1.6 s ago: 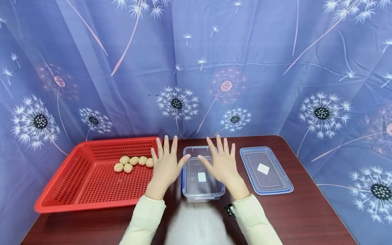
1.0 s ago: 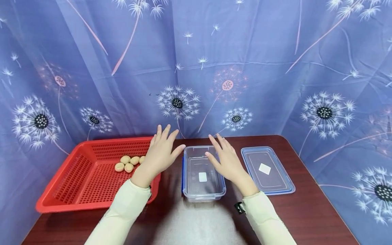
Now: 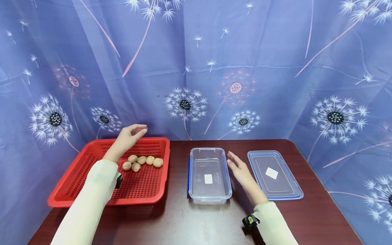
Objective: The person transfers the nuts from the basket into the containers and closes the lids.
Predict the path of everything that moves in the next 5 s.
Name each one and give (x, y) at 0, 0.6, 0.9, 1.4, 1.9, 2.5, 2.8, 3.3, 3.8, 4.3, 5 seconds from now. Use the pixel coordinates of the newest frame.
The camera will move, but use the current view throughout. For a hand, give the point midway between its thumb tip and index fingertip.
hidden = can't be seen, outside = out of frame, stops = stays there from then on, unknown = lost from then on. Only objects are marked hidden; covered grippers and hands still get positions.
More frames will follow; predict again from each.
tan walnut: (127, 165) (127, 165) (127, 165) (127, 165) (127, 165) (123, 163) (123, 162) (125, 160) (132, 154) (143, 148) (158, 143)
left hand: (149, 128) (128, 144) (124, 152) (127, 162) (130, 166) (126, 164) (124, 163) (127, 160) (135, 154) (145, 148) (160, 143)
right hand: (231, 156) (230, 162) stops

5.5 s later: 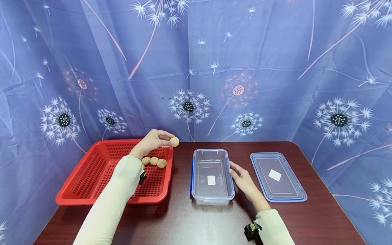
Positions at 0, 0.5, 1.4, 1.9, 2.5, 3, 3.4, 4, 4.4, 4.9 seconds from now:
tan walnut: (175, 142) (188, 139) (212, 149) (217, 160) (219, 173) (223, 180) stops
left hand: (176, 141) (190, 138) (214, 148) (219, 159) (222, 173) (224, 179) (222, 177) (219, 155) (208, 143) (193, 134)

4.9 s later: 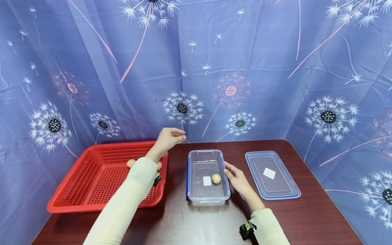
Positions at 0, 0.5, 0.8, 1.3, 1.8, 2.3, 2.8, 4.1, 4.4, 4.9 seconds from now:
tan walnut: (130, 163) (130, 163) (130, 163) (130, 163) (130, 163) (128, 164) hidden (133, 156) (137, 151) (144, 146)
left hand: (187, 135) (163, 135) (149, 139) (134, 147) (128, 158) (127, 163) unknown

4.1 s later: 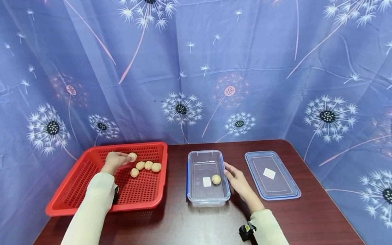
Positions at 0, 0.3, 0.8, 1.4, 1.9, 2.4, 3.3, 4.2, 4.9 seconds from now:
tan walnut: (132, 157) (136, 152) (143, 147) (160, 140) (175, 141) (194, 146) (212, 173) (218, 196) (218, 194)
left hand: (132, 158) (137, 153) (144, 146) (161, 140) (176, 141) (195, 147) (213, 174) (218, 188) (218, 169)

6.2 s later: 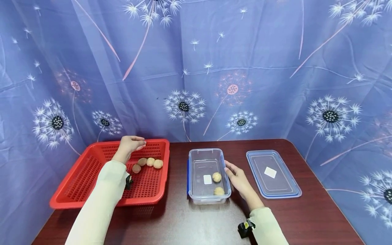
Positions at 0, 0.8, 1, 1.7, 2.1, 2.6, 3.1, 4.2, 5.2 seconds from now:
tan walnut: (137, 168) (136, 170) (134, 172) (134, 172) (137, 166) (144, 154) (154, 145) (205, 162) (212, 182)
left hand: (146, 141) (136, 167) (137, 169) (135, 169) (140, 165) (145, 153) (155, 143) (204, 160) (213, 181)

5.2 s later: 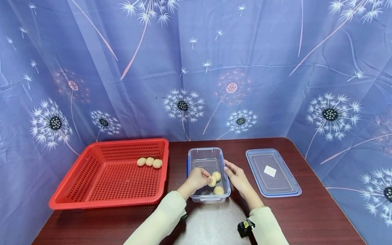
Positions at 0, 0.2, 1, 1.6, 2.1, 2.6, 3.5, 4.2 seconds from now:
left hand: (213, 180) (211, 179) (210, 165) (198, 148) (181, 136) (158, 133) (138, 150) (142, 162)

